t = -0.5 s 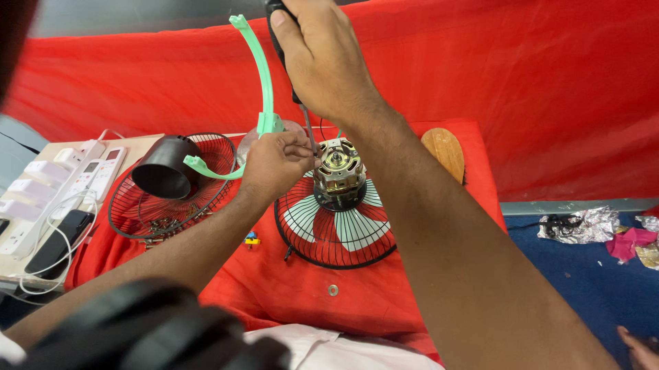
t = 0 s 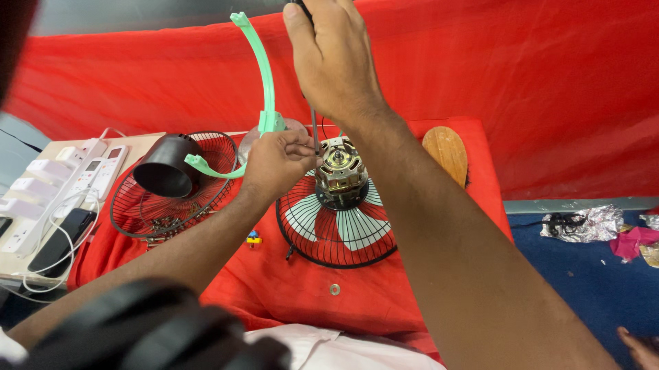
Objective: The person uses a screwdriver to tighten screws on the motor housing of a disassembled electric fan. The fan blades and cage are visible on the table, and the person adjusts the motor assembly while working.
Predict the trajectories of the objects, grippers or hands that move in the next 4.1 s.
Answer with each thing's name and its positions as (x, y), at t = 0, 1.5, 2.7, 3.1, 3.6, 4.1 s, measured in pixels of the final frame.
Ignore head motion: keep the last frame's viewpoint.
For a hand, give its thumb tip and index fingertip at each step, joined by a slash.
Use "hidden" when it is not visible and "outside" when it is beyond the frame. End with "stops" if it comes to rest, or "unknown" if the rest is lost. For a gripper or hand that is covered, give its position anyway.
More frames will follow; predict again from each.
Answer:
black-handled screwdriver: (310, 87) (295, 79) (305, 83) (299, 80) (300, 79) (300, 85)
right hand: (286, 9)/(291, 7) (259, 32)/(269, 8) (275, 16)/(298, 32) (273, 23)/(283, 20) (284, 13)/(290, 24) (269, 22)/(276, 7)

